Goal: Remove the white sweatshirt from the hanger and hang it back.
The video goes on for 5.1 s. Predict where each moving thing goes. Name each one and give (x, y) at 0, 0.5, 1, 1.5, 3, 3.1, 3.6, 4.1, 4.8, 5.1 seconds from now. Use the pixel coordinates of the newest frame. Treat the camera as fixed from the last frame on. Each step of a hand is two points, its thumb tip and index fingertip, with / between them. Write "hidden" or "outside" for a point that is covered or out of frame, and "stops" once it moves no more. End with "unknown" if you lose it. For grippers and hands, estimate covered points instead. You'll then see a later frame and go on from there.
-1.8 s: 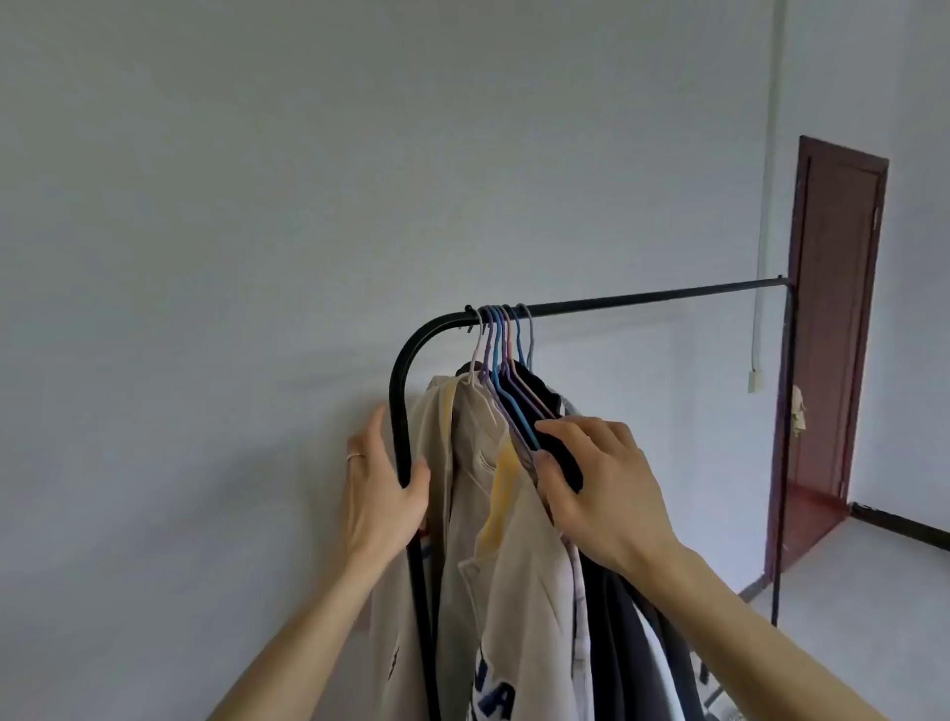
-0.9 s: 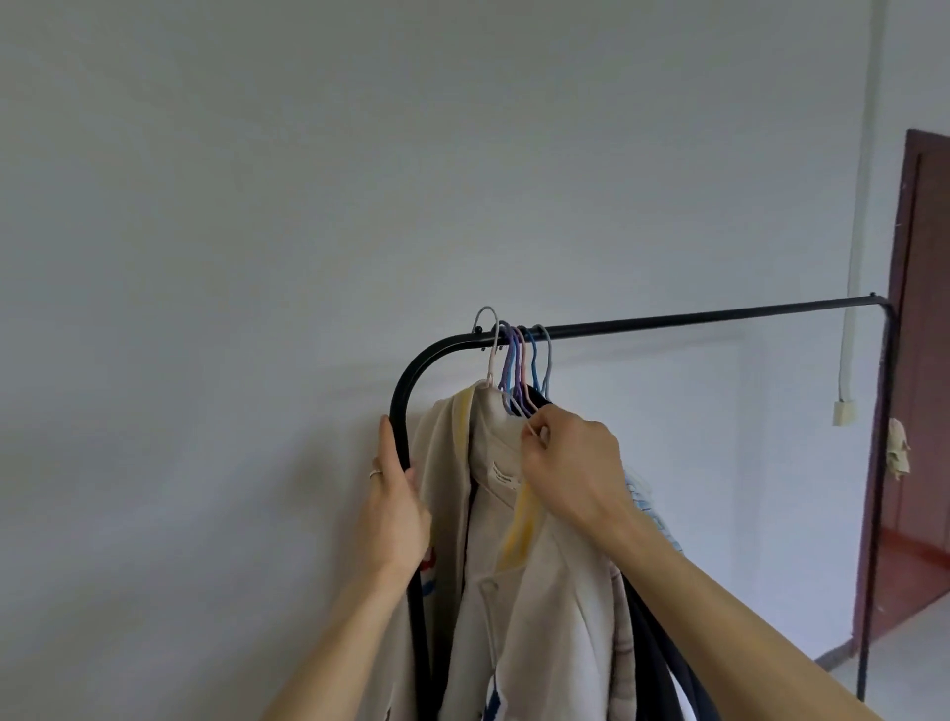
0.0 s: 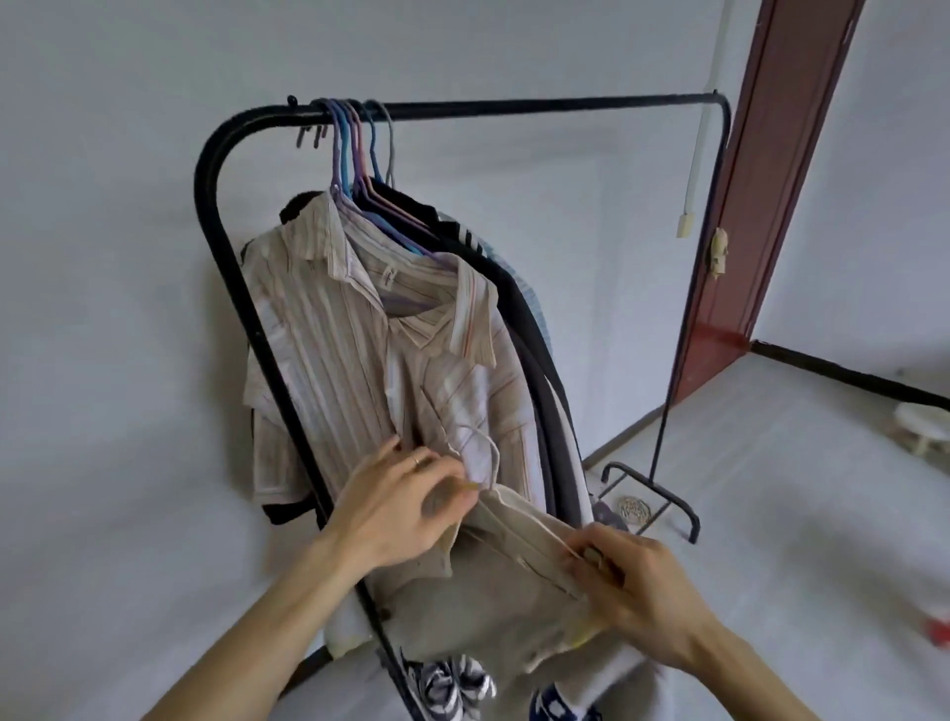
white jacket with yellow collar on hanger: (505, 617) outside outside outside outside outside (394, 621) (349, 403) (400, 326) (469, 317)
left hand: (473, 489)/(465, 479) (594, 651)/(546, 666) (564, 678)/(528, 704) (470, 713)/outside (440, 692)/(432, 680) (407, 671)/(399, 653) (332, 445)/(319, 433) (234, 255)/(182, 183) (321, 181)/(332, 180) (394, 176)/(402, 165)
right hand: (567, 564)/(568, 566) (739, 690)/(747, 652) (642, 663)/(640, 661) (580, 649)/(619, 714) (509, 718)/(555, 718) (474, 710)/(528, 704) (357, 460)/(351, 491) (295, 208)/(320, 228) (375, 199)/(404, 212) (467, 199)/(478, 206)

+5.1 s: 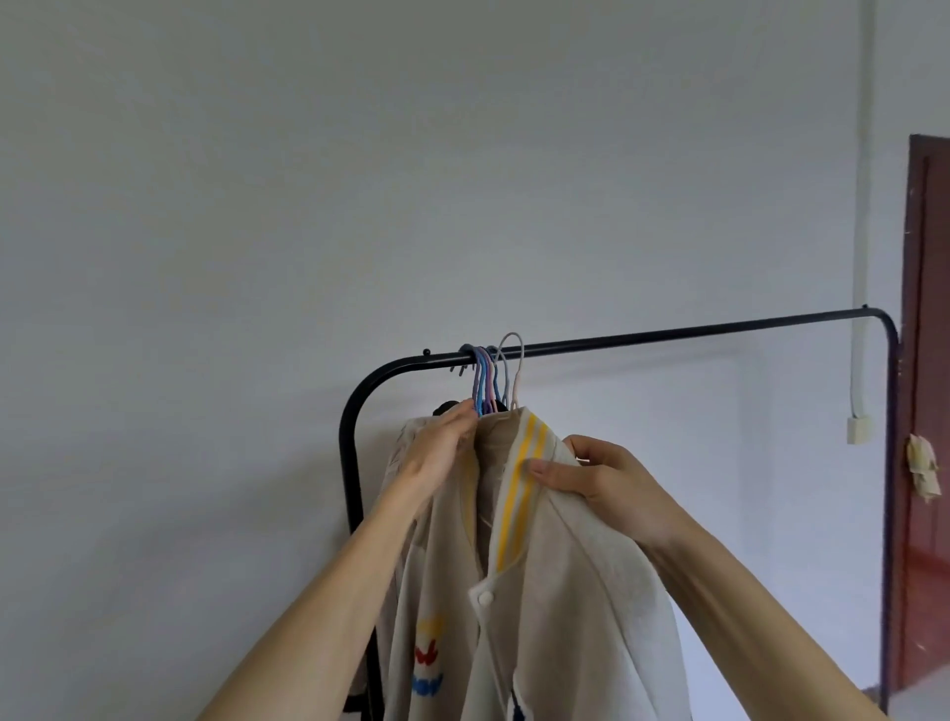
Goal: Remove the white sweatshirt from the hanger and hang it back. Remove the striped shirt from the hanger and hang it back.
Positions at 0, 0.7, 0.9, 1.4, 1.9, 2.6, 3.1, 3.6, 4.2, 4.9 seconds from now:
white jacket with yellow collar on hanger: (527, 580) (480, 563) (439, 581) (404, 596) (411, 633) outside stops
beige striped shirt on purple hanger: (401, 476) (401, 476) (401, 476) (401, 476) (476, 561) (572, 553) (679, 649) outside outside outside
left hand: (479, 413)/(490, 400) (372, 398)/(387, 386) (369, 409)/(368, 382) (426, 402)/(419, 384) (419, 464)/(423, 423) (462, 475)/(447, 423) (523, 498)/(506, 436) outside outside outside
right hand: (526, 463)/(539, 466) (425, 424)/(444, 431) (412, 486)/(445, 490) (401, 462)/(411, 468) (474, 524)/(489, 491) (676, 466)/(658, 450) (808, 596)/(757, 584) outside outside outside

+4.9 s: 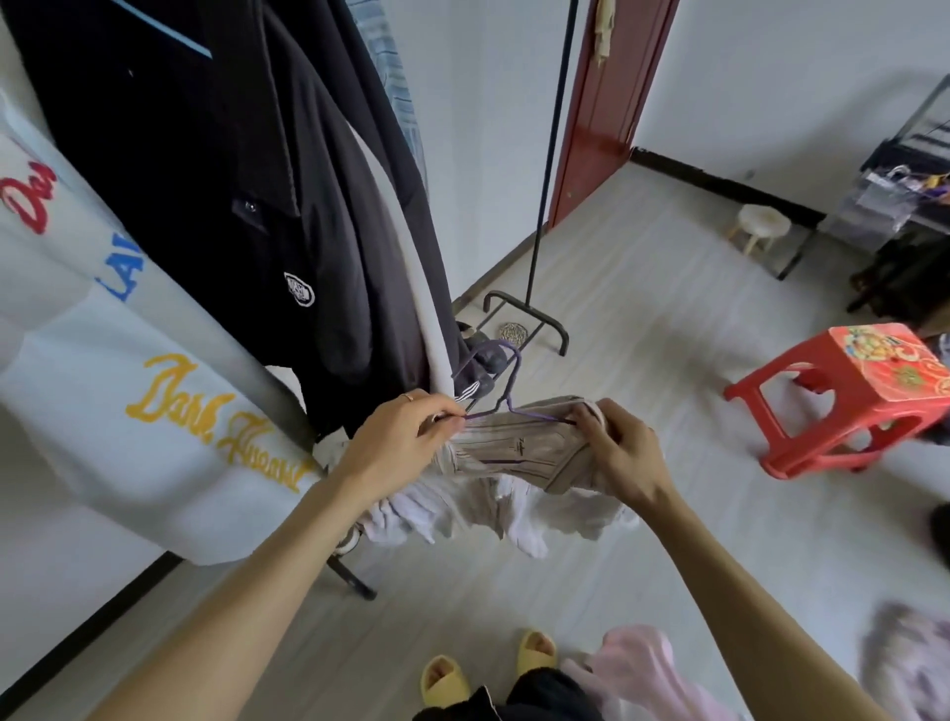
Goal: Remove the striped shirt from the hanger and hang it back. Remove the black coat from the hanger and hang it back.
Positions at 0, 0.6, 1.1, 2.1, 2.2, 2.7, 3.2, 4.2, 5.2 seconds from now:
beige striped shirt on purple hanger: (497, 483) (513, 477) (523, 464) (473, 372) (438, 322) hidden (328, 213) stops
black coat on blue hanger: (252, 223) (252, 223) (252, 223) (252, 223) (252, 223) (252, 223) (252, 223) (300, 49) (586, 414)
left hand: (461, 418)/(464, 417) (498, 386)/(499, 386) (504, 381)/(501, 365) (153, 180)/(122, 111) (75, 149)/(22, 67) outside outside outside (592, 281)/(571, 305)
right hand: (580, 406)/(578, 432) (616, 391)/(610, 382) (627, 384)/(621, 369) (390, 197)/(429, 227) (307, 114)/(345, 156) outside outside outside (702, 331)/(758, 289)

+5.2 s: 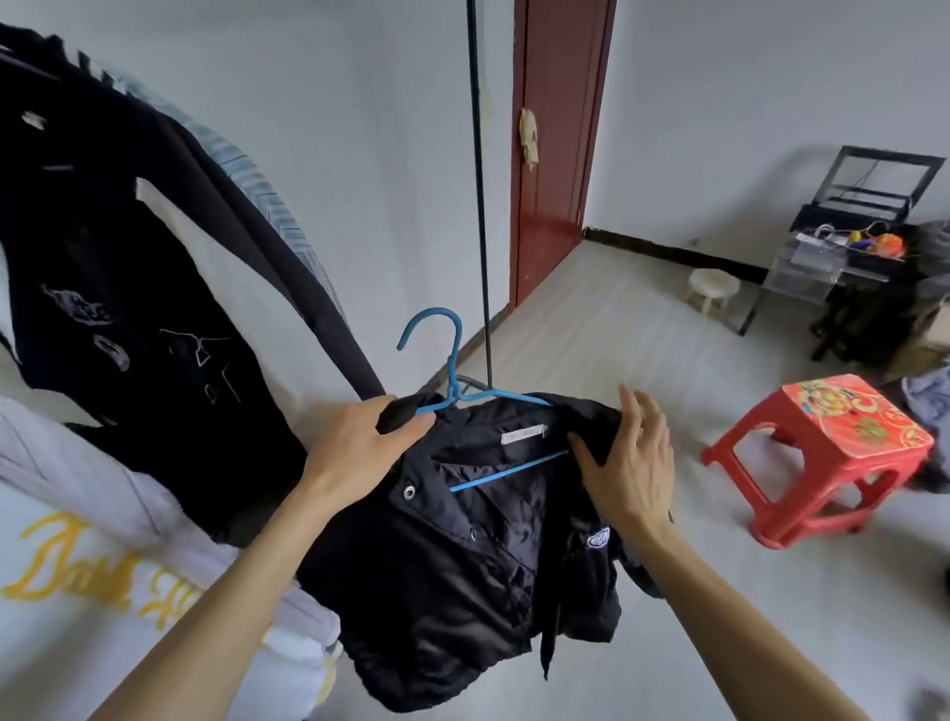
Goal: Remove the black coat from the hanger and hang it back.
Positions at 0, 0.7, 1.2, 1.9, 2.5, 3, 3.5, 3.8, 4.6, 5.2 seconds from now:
black coat on blue hanger: (475, 535) (399, 576) (382, 577) (382, 621) (396, 659) (392, 636) (372, 619) (376, 598) (387, 596) (364, 638)
left hand: (429, 413)/(406, 441) (400, 458)/(386, 463) (337, 524)/(316, 489) (388, 502)/(376, 515) (391, 526)/(377, 552) (339, 591)/(358, 608) (396, 483)/(350, 525) (391, 446)/(350, 489) (374, 442)/(371, 480) (370, 447)/(348, 488)
right hand: (577, 437)/(621, 392) (490, 451)/(478, 431) (481, 468)/(480, 446) (460, 488)/(464, 503) (446, 500)/(483, 551) (465, 489)/(496, 518) (455, 453)/(472, 444) (478, 442)/(479, 419) (381, 564)/(408, 562) (430, 445)/(454, 404)

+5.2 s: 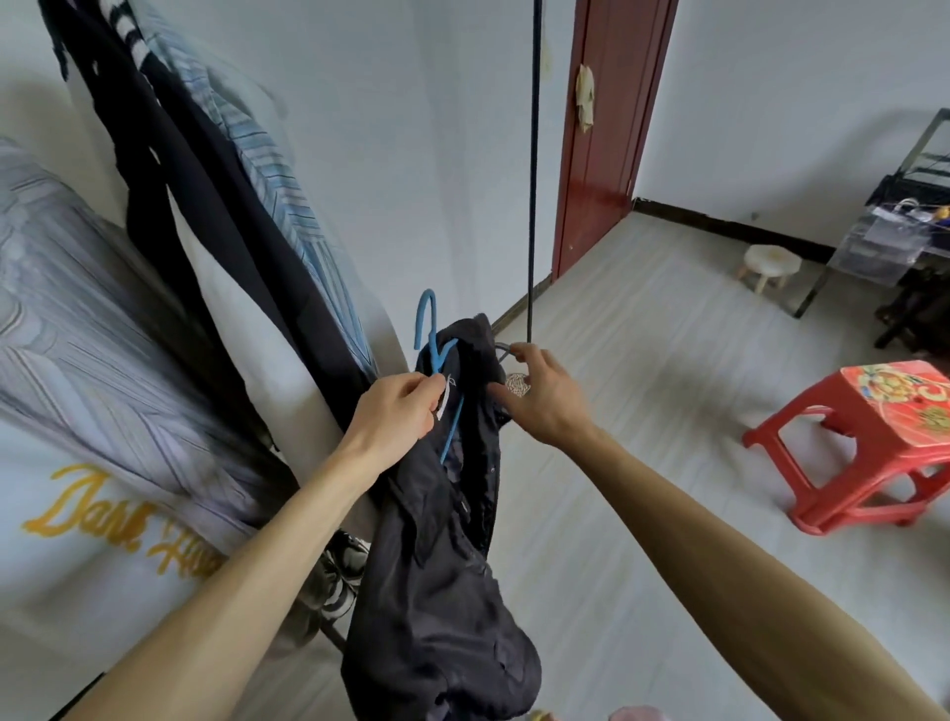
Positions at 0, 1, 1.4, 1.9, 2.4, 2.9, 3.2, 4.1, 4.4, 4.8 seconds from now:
black coat on blue hanger: (438, 535) (456, 538) (444, 520) (219, 343) (74, 260) (179, 284) (204, 305) (179, 338) (52, 237) (52, 237)
black top with white sleeves on purple hanger: (215, 297) (215, 297) (215, 297) (215, 297) (215, 297) (215, 297) (215, 297) (215, 297) (215, 297) (98, 122)
left hand: (440, 376)/(421, 410) (415, 427)/(388, 454) (220, 385)/(136, 344) outside outside outside (71, 404)/outside outside outside outside
right hand: (489, 384)/(511, 350) (505, 453)/(508, 456) (383, 435)/(369, 443) (11, 143)/outside outside (98, 105)/(125, 109) (113, 126)/(145, 145) (65, 248)/(13, 198) (16, 121)/outside (121, 57)/(95, 14)

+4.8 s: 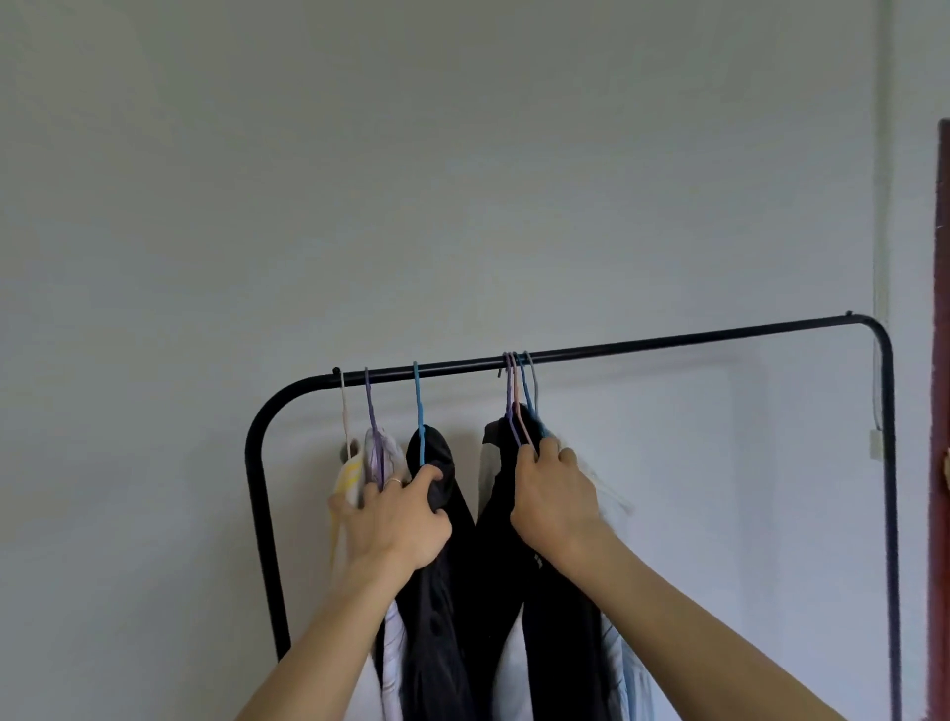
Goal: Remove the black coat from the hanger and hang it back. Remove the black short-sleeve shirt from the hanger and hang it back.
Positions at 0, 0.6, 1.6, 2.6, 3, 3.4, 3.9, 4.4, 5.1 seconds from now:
black top with white sleeves on purple hanger: (520, 572) (588, 568) outside outside outside outside outside outside outside
left hand: (432, 506)/(436, 472) (415, 500)/(418, 461) (794, 644)/(754, 662) outside outside outside outside outside (487, 573)/(484, 543)
right hand: (534, 492)/(528, 463) (646, 449)/(660, 436) outside outside outside outside outside outside (592, 632)/(638, 653)

